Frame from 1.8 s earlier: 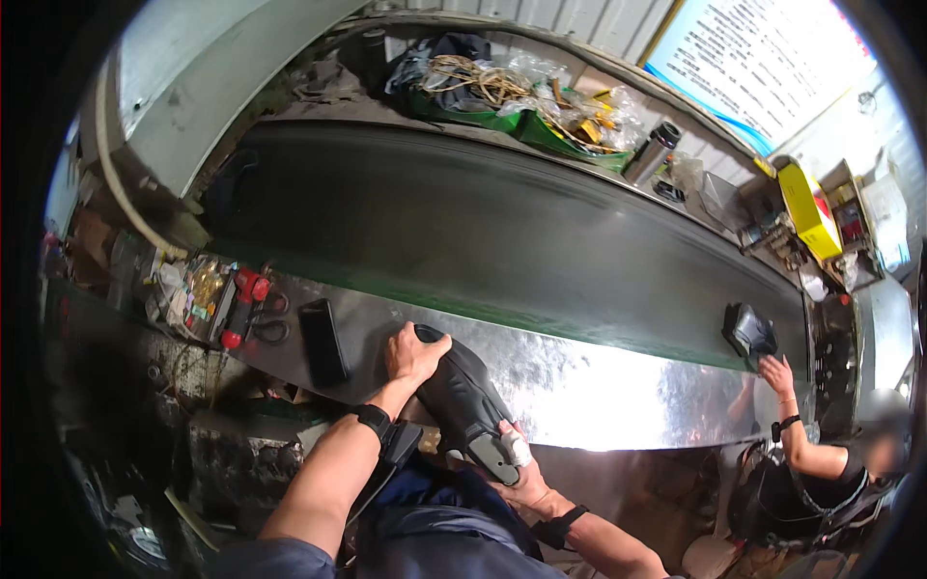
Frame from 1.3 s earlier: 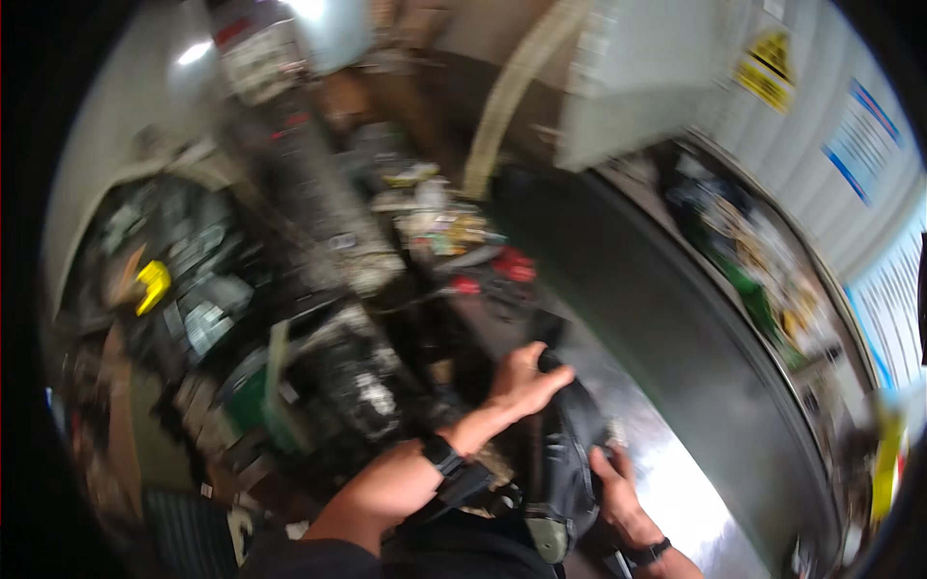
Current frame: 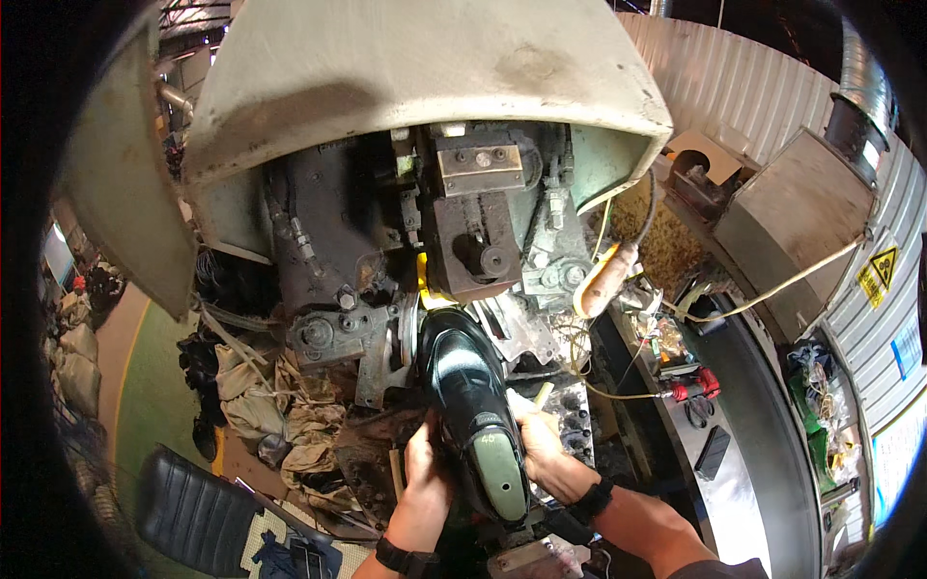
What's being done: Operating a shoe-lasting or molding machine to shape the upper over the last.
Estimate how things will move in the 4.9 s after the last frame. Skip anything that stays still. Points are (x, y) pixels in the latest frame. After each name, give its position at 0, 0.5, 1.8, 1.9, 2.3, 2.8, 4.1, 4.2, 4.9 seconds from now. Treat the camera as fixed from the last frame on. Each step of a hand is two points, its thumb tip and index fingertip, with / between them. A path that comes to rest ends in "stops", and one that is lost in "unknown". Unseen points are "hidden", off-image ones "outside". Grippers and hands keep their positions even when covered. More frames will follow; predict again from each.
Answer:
black leather shoe on a green last: (472, 405) (472, 409) (475, 405) (475, 405) (475, 405) (475, 405) (492, 439) (488, 435) (484, 429)
left hand: (435, 410)/(459, 404) (433, 416)/(441, 417) (380, 448)/(372, 435) (413, 442)/(411, 427) (563, 574)/(568, 534) unknown
right hand: (502, 407)/(498, 395) (502, 396)/(495, 396) (562, 437)/(572, 440) (553, 444)/(566, 447) (553, 461)/(564, 456) (552, 449)/(561, 446) (557, 457)/(563, 452) (557, 455)/(567, 461) (559, 451)/(565, 450)

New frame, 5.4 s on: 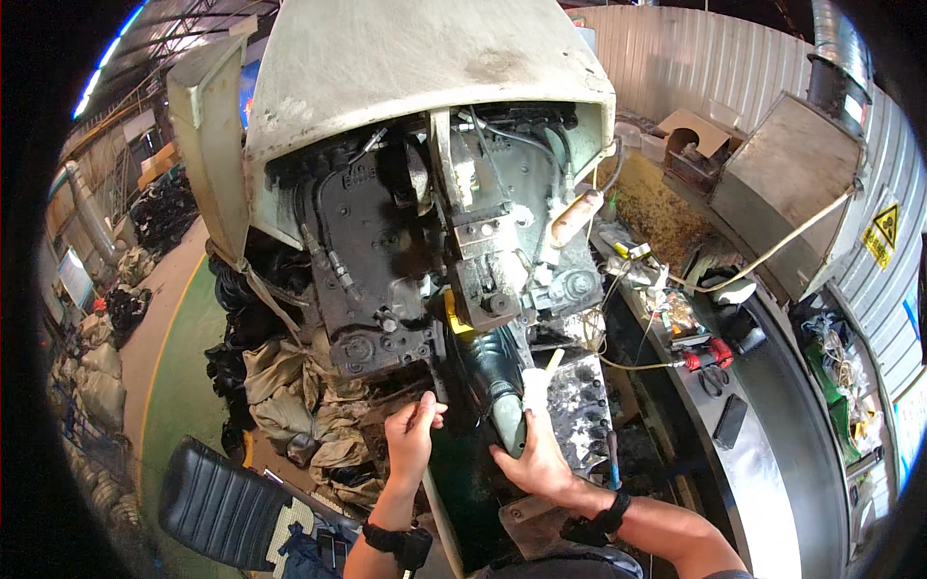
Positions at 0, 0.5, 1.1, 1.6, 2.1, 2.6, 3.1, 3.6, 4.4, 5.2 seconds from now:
black leather shoe on a green last: (490, 376) (505, 430) (719, 474) (801, 574) hidden hidden hidden hidden hidden hidden
black leather shoe upper: (742, 329) (742, 329) (742, 329) (742, 329) (742, 329) (749, 405) (746, 486) (741, 493) (734, 488) (724, 480)
left hand: (433, 400)/(445, 409) (472, 383)/(470, 372) (693, 416)/(688, 413) (672, 484)/(668, 480) (729, 421)/(727, 418) (775, 390)/(770, 385) (722, 328)/(721, 297) (744, 364)/(762, 341) (791, 450)/(781, 468) (788, 463)/(776, 457)
right hand: (493, 450)/(527, 403) (569, 517)/(571, 453) (709, 545)/(755, 498) (815, 577)/(811, 577) (748, 491)/(736, 498) (778, 491)/(762, 491) (781, 495)/(763, 511) (773, 519)/(769, 524) (779, 543)/(783, 540) (735, 538)/(773, 519)

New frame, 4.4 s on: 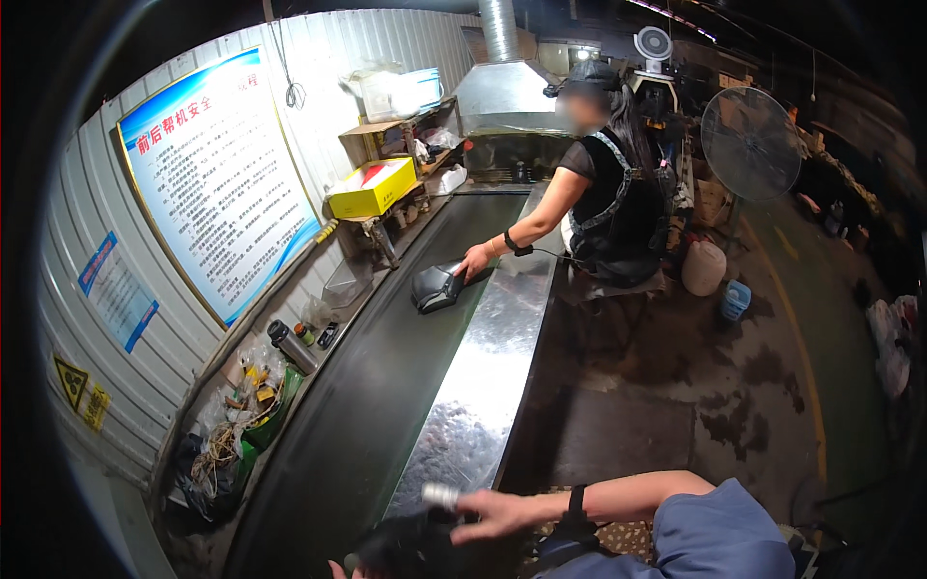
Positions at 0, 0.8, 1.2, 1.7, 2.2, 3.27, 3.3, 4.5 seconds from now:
black leather shoe upper: (408, 547) (412, 567) (428, 567) outside outside hidden hidden hidden
left hand: (343, 563)/(365, 552) (356, 552)/(360, 564) (395, 559)/(377, 574) outside unknown
right hand: (457, 537)/(441, 513) outside/(432, 554) outside/(447, 554) outside/(420, 571) outside unknown

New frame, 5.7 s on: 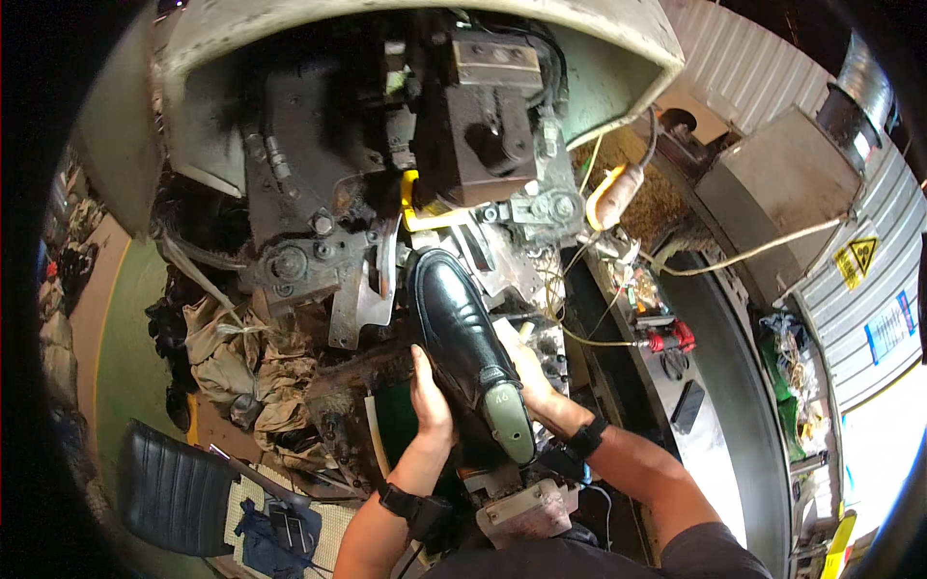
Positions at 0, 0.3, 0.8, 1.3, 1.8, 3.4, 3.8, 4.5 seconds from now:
black leather shoe upper: (463, 340) (463, 333) (460, 343) (462, 338) (467, 338) (490, 366) (466, 353) (653, 440)
pale green shoe last with white insole: (508, 421) (507, 414) (471, 382) (454, 382) (457, 382) (495, 413) (490, 390) (680, 446)
left hand: (411, 346)/(441, 333) (419, 346)/(447, 344) (509, 389)/(433, 354) (491, 389)/(429, 354) (498, 390)/(436, 352) (485, 368)/(492, 362) (425, 407)/(400, 390) (351, 345)/(323, 322)
right hand: (500, 332)/(482, 326) (525, 366)/(524, 364) (530, 399)/(539, 396) (530, 396)/(538, 397) (532, 394)/(538, 395) (533, 397)/(536, 384) (473, 431)/(511, 377) (690, 472)/(694, 451)

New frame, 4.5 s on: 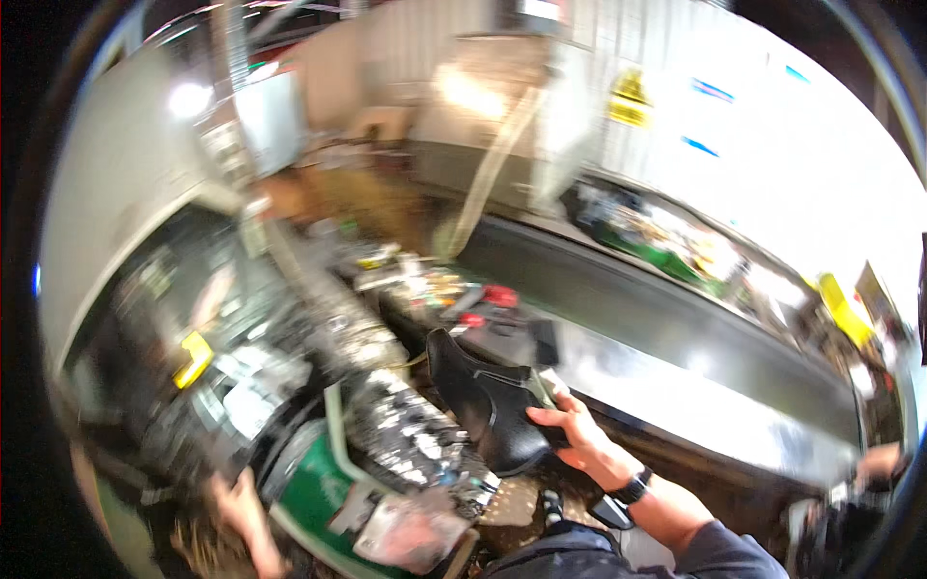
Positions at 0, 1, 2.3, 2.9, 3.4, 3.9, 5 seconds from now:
black leather shoe upper: (490, 408) (804, 403) stops
steel thermos bottle: hidden (741, 279) (741, 279) (741, 279) (746, 282) (748, 283) (697, 350)
black thermos lid: hidden (751, 263) (751, 263) (751, 263) (755, 267) (754, 271) (698, 307)
black shoe upper with purple-grey lining: hidden hidden hidden (610, 281) (624, 300) stops
left hand: (241, 474)/(219, 469) (569, 414)/(568, 409) (500, 250)/(496, 241) (605, 305)/(605, 286) (579, 386)/(568, 383) (620, 371)/(608, 369) (693, 336)/(671, 323)
right hand: (538, 413)/(543, 390) (615, 403)/(615, 394) (676, 439)/(687, 442) (717, 351)/(716, 356) (735, 287)/(756, 292) (738, 288)/(747, 287) (683, 373)/(694, 331)

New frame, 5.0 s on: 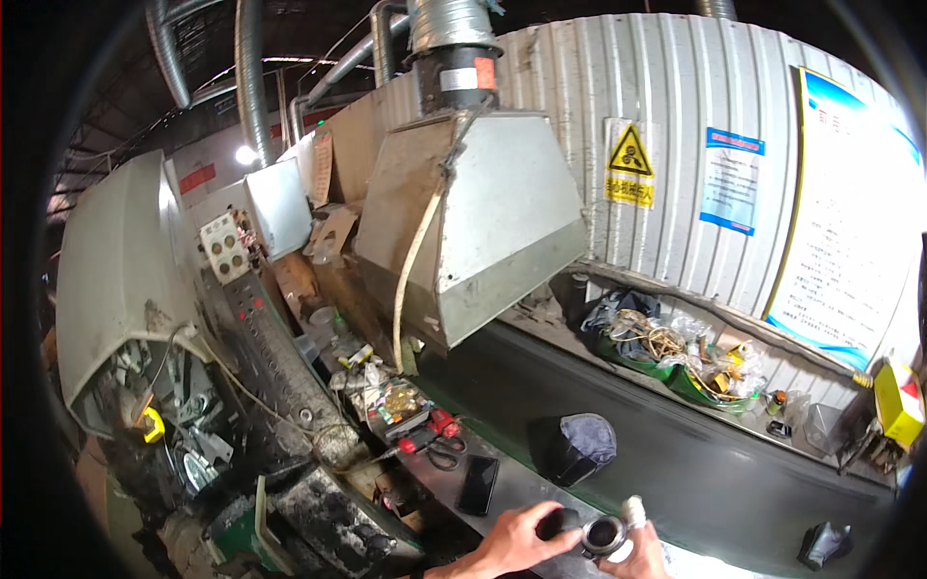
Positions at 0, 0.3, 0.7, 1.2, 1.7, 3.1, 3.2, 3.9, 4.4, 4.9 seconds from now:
steel thermos bottle: (608, 540) (662, 502) (759, 443) hidden hidden (641, 545) (649, 539) (758, 393) stops
black thermos lid: (558, 525) (525, 533) hidden hidden hidden (675, 510) (689, 501) (769, 376) stops
black shoe upper with purple-grey lining: (582, 447) (582, 447) (582, 447) (582, 447) (582, 447) (582, 447) (582, 447) (582, 447) (582, 447) (617, 445)
left hand: (584, 536)/(566, 509) (528, 539)/(520, 517) (529, 534)/(515, 505) (539, 523)/(519, 494) (542, 507)/(525, 485) (626, 554)/(646, 510) (635, 555)/(659, 508) (535, 531)/(528, 513) (503, 422)/(497, 408) (399, 419)/(388, 406)
right hand: (591, 558)/(624, 506) (637, 564)/(671, 452) (706, 574)/(714, 502) outside/(817, 529) unknown

